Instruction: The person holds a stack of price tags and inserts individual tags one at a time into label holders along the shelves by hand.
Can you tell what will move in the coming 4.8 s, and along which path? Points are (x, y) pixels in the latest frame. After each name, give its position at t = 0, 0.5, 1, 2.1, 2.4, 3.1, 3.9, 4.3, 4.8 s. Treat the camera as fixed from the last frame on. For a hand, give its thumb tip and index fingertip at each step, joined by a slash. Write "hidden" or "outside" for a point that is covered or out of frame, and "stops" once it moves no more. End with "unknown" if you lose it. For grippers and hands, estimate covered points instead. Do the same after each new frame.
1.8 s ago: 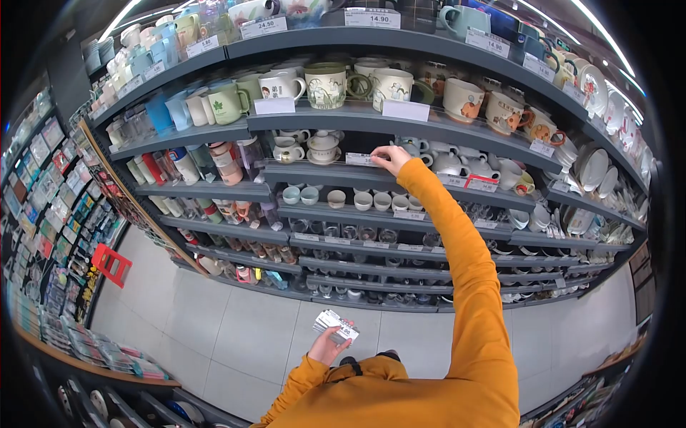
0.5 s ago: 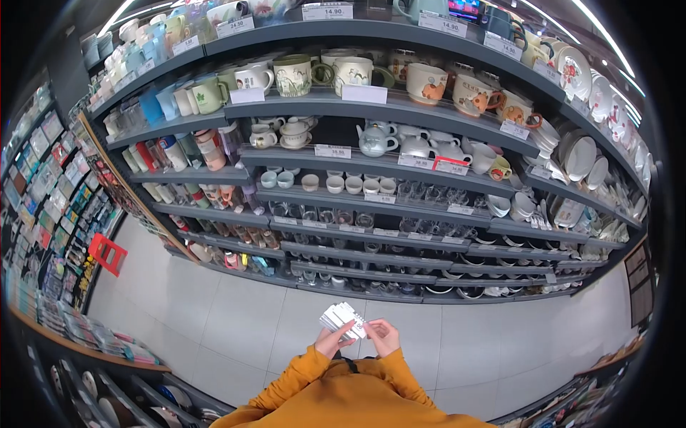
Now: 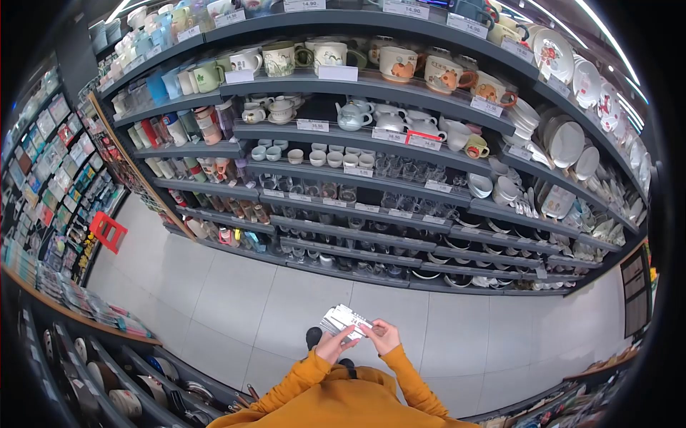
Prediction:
stack of price tags: (341, 321) (353, 334) (352, 341) (359, 342) (359, 340) (355, 329) (365, 324) (365, 321) (339, 295)
24.00 price tag: (355, 320) (400, 289) (422, 259) (428, 255) (428, 251) (420, 236) (422, 229) (423, 226) (367, 158)
left hand: (349, 327)/(353, 323) (357, 338)/(364, 332) (355, 342)/(362, 338) (364, 342)/(370, 338) (363, 340)/(369, 335) (358, 330)/(364, 325) (368, 323)/(374, 320) (369, 320)/(374, 318) (341, 295)/(347, 292)
right hand: (363, 328)/(366, 330) (408, 303)/(402, 298) (439, 275)/(432, 267) (446, 270)/(439, 262) (446, 267)/(438, 259) (436, 250)/(430, 245) unknown

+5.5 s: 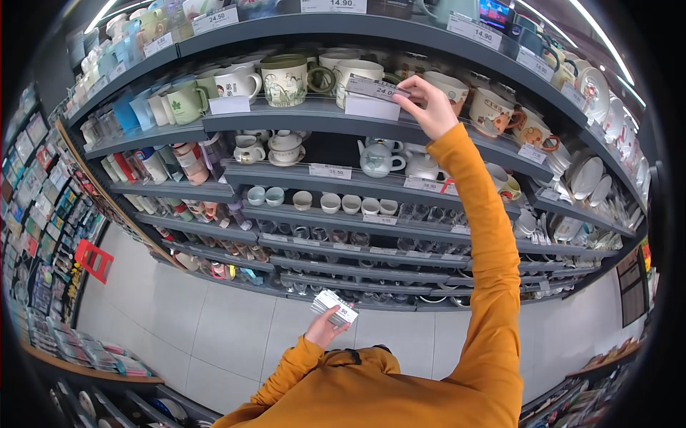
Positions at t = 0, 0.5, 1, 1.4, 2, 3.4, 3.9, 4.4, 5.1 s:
24.00 price tag: (376, 89) (369, 86) (369, 87) (373, 90) (373, 84) (369, 91) (377, 106) stops
left hand: (337, 308)/(345, 303) (337, 301)/(345, 298) (336, 300)/(343, 296) (338, 298)/(345, 294) (338, 298)/(345, 293) (339, 299)/(346, 295) (337, 302)/(345, 298) (340, 307)/(347, 303) (351, 320)/(350, 313)
right hand: (396, 97)/(402, 91) (387, 89)/(391, 85) (387, 92)/(391, 86) (391, 92)/(396, 90) (391, 88)/(396, 87) (389, 93)/(383, 81) (398, 100)/(391, 97) (401, 101)/(392, 97) (375, 319)/(377, 312)

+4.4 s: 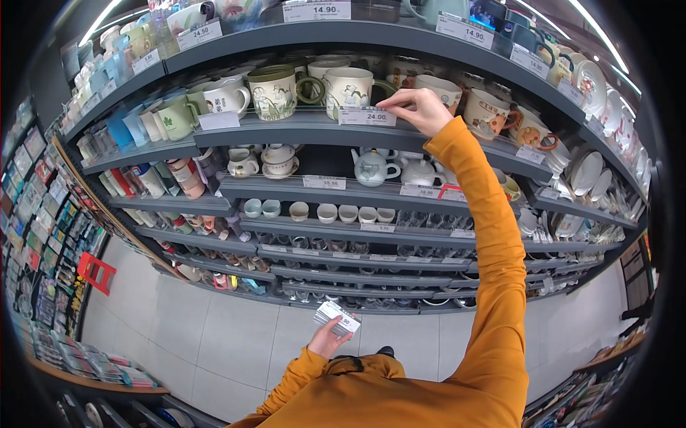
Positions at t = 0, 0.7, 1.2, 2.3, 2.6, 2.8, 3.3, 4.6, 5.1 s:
stack of price tags: (338, 318) (338, 329) (413, 386) (414, 414) (406, 405) (384, 398) (278, 337) (242, 316) (250, 338)
13.90 price tag: hidden (350, 327) (451, 338) (476, 353) (460, 323) (417, 318) (294, 199) (278, 178) (273, 179)
3.50 price tag: hidden hidden (417, 384) (418, 412) (409, 404) (387, 396) (282, 336) (245, 314) (253, 337)
left hand: (339, 318)/(346, 313) (350, 332)/(349, 324) (418, 391)/(422, 377) (419, 416)/(422, 403) (410, 408)/(415, 395) (389, 400)/(394, 387) (280, 339)/(289, 328) (242, 317)/(252, 311) (251, 340)/(260, 332)
right hand: (392, 109)/(382, 105) (374, 331)/(375, 323) (477, 348)/(470, 348) (514, 364)/(509, 360) (493, 334)/(490, 330) (448, 328)/(446, 317) (305, 207)/(306, 201) (283, 176)/(283, 173) (281, 185)/(279, 175)

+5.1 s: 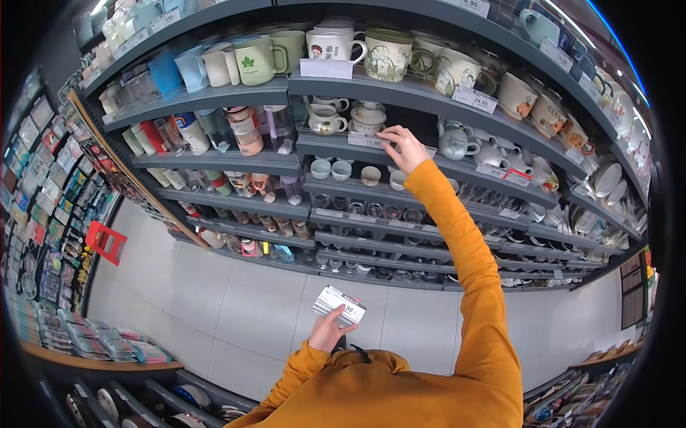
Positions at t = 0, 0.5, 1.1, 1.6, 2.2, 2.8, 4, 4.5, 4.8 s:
stack of price tags: (339, 306) (333, 315) (309, 309) (337, 313) (413, 370) (420, 392) (419, 386) (389, 340) (352, 318)
13.90 price tag: (367, 139) (363, 139) (325, 135) stops
3.50 price tag: (342, 305) (336, 312) (313, 306) (344, 311) (441, 338) (524, 346) (477, 317) (416, 209) (377, 177)
31.00 price tag: hidden hidden hidden hidden (417, 367) (424, 389) (423, 384) (392, 338) (356, 316)
left hand: (342, 308)/(348, 299) (336, 315)/(341, 308) (312, 310)/(317, 302) (344, 317)/(347, 311) (418, 372)/(419, 362) (424, 394)/(429, 384) (422, 388)/(427, 378) (391, 341)/(396, 332) (354, 319)/(360, 311)
right hand: (385, 146)/(381, 136) (377, 147)/(378, 136) (338, 144)/(338, 132) (363, 326)/(365, 323) (456, 349)/(452, 350) (545, 348)/(536, 336) (501, 326)/(497, 321) (432, 220)/(432, 212) (392, 182)/(391, 180)

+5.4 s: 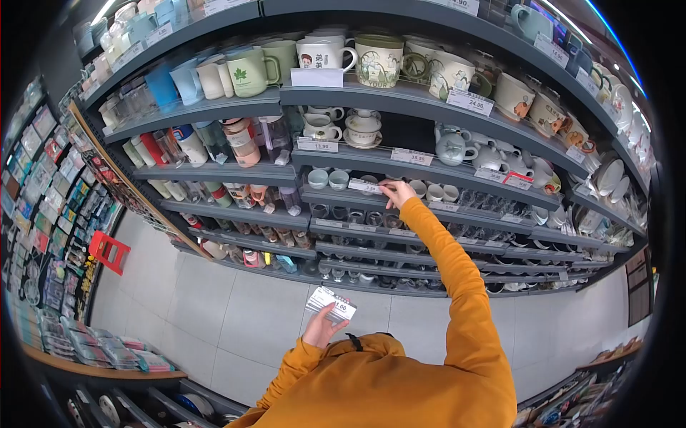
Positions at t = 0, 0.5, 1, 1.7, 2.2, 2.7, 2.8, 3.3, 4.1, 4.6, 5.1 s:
stack of price tags: (331, 306) (332, 301) (338, 303) (346, 315) (390, 338) (425, 390) (428, 396) (425, 406) (422, 412) (424, 405) (417, 388)
31.00 price tag: (334, 304) (336, 299) (341, 301) (351, 314) (402, 335) (483, 349) (495, 354) (521, 360) (518, 374) (518, 360) (508, 328)
17.80 price tag: hidden hidden hidden hidden hidden (429, 389) (431, 394) (429, 405) (424, 410) (428, 403) (421, 386)
left hand: (332, 305)/(339, 299) (333, 299)/(341, 294) (339, 303)/(345, 297) (349, 316)/(354, 310) (403, 344)/(402, 336) (430, 392)/(431, 382) (433, 397)/(434, 387) (431, 408)/(432, 397) (428, 413)/(429, 403) (430, 406)/(431, 395) (422, 390)/(423, 380)
right hand: (381, 187)/(380, 188) (382, 191)/(382, 190) (387, 193)/(385, 192) (384, 223)/(385, 216) (411, 346)/(413, 343) (495, 359)/(492, 354) (507, 363)/(506, 359) (532, 369)/(530, 359) (529, 380)/(527, 372) (530, 367)/(527, 358) (523, 337)/(519, 326)

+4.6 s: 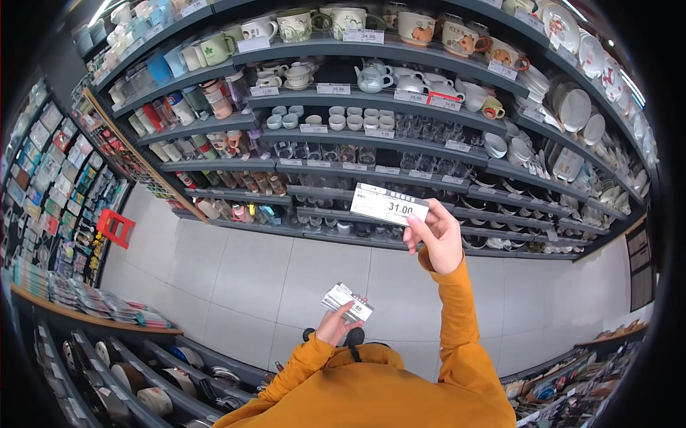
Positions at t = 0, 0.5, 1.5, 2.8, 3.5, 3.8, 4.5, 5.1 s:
stack of price tags: (347, 304) (339, 283) (290, 168) (290, 174) (288, 187) (288, 187) (288, 191) (333, 224)
31.00 price tag: (389, 205) (365, 169) (301, 20) (296, 39) (301, 31) (295, 22) (295, 38) (295, 38)
17.80 price tag: (352, 303) (343, 282) (293, 167) (293, 174) (290, 186) (290, 187) (291, 190) (350, 212)
left hand: (350, 303)/(357, 297) (342, 283)/(348, 278) (291, 166)/(300, 164) (291, 171)/(300, 171) (288, 184)/(298, 184) (288, 185)/(297, 184) (290, 188)/(296, 189) (339, 222)/(344, 219)
right hand: (411, 218)/(408, 211) (385, 177)/(384, 171) (308, 22)/(315, 22) (308, 31)/(307, 31) (309, 26)/(312, 27) (305, 19)/(308, 19) (300, 64)/(302, 63) (361, 221)/(365, 224)

